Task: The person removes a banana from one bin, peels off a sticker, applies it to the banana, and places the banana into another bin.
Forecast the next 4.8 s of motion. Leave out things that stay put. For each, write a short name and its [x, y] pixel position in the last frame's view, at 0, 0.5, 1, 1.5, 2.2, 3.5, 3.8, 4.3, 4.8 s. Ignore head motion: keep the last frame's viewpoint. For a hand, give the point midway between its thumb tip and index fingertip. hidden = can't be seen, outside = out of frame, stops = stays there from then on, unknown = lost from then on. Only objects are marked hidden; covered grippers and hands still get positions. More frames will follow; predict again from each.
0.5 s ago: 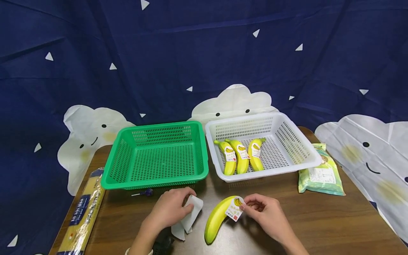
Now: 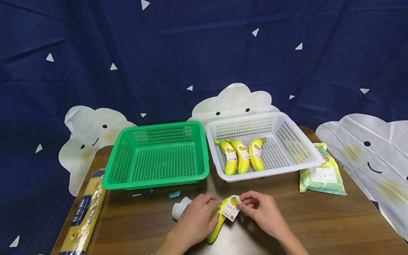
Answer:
yellow banana: [219, 216] [223, 220] [224, 221] [226, 222] [226, 222] [228, 222] [230, 222] stops
left hand: [224, 204] [229, 211] [233, 209] [237, 211] [235, 210] [236, 211] [238, 211] [238, 211] [232, 195]

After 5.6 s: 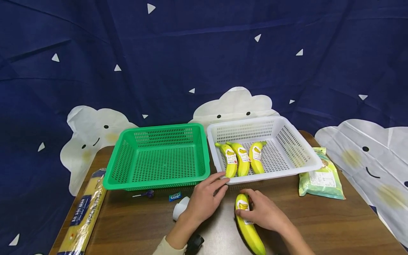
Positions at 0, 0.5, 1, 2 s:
yellow banana: [247, 224] [256, 222] [273, 204] [277, 145]
printed banana label sticker: [244, 211] [256, 210] [274, 193] [276, 134]
right hand: [245, 199] [255, 198] [270, 178] [276, 126]

